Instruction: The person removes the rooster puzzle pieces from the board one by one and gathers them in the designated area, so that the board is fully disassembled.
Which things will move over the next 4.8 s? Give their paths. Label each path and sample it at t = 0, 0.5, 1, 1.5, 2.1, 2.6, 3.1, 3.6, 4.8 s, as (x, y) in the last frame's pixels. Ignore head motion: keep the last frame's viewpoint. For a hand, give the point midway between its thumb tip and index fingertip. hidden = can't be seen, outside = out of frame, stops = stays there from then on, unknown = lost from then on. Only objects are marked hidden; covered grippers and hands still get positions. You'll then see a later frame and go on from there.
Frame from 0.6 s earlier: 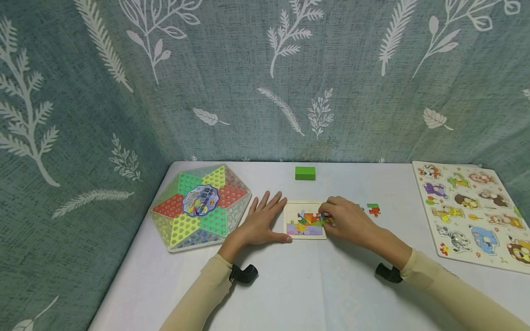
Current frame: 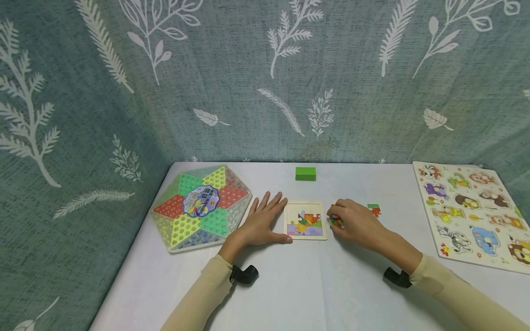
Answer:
right hand: (322, 221) (327, 224) (328, 224) (327, 223) (311, 220) (302, 220) (295, 220) stops

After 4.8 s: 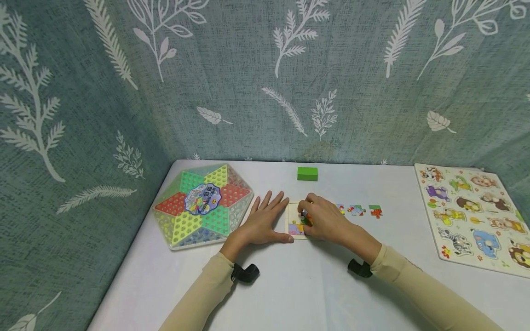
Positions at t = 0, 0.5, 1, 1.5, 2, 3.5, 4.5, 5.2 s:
green and orange puzzle piece: (306, 219) (306, 219) (306, 220) (305, 219) (315, 221) (354, 222) (361, 225) (360, 227)
right hand: (294, 220) (295, 219) (295, 220) (295, 219) (303, 223) (343, 221) (350, 227) (344, 225)

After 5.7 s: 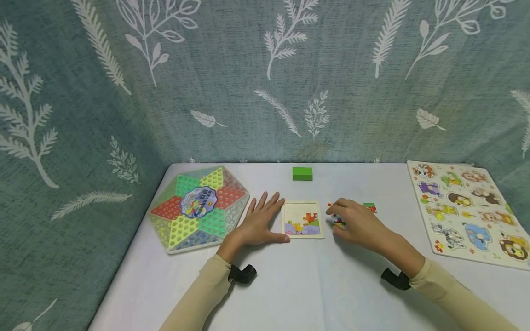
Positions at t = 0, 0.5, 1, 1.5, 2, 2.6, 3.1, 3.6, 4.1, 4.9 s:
red and orange puzzle piece: (311, 219) (311, 219) (311, 219) (311, 218) (312, 218) (312, 218) (317, 218) (334, 219) (347, 221) (364, 219)
right hand: (323, 221) (310, 219) (302, 219) (300, 221) (300, 221) (300, 221) (304, 219) (320, 219) (334, 220) (351, 220)

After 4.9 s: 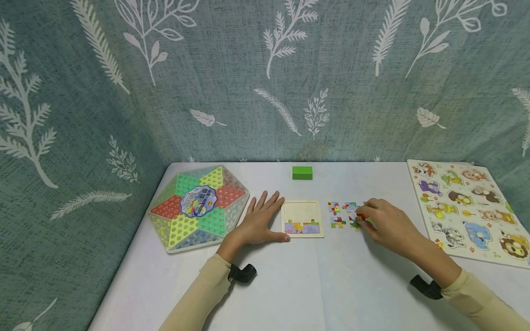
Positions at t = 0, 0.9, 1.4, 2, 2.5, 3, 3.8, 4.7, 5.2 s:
red and orange puzzle piece: (364, 218) (373, 222) stops
right hand: (351, 219) (360, 224) (361, 225) (359, 224) (350, 221) (336, 221) (301, 224) (280, 226) (281, 225)

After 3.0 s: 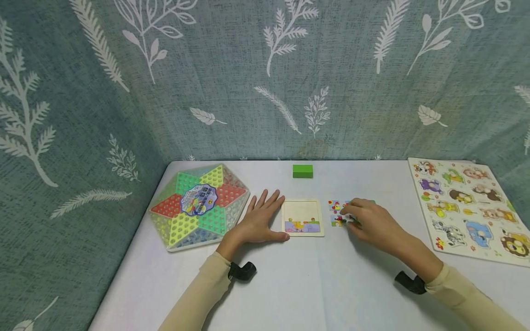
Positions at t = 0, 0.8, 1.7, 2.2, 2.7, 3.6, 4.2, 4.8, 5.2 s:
purple corner puzzle piece: (290, 226) (290, 226) (290, 225) (290, 225) (291, 225) (292, 224) (305, 224) (324, 225) (337, 230)
right hand: (337, 219) (301, 223) (281, 225) (281, 224) (283, 223) (280, 227) (290, 224) (313, 227) (326, 232)

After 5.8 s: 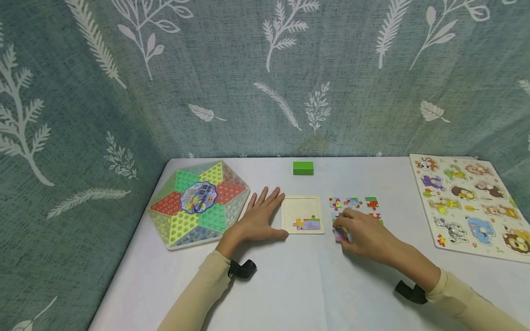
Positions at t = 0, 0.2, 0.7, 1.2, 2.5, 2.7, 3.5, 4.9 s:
purple and yellow puzzle piece: (301, 224) (301, 224) (301, 224) (301, 224) (304, 223) (303, 223) (302, 224) (312, 223)
right hand: (331, 235) (331, 237) (331, 240) (328, 232) (296, 223) (291, 223) (291, 227) (302, 226)

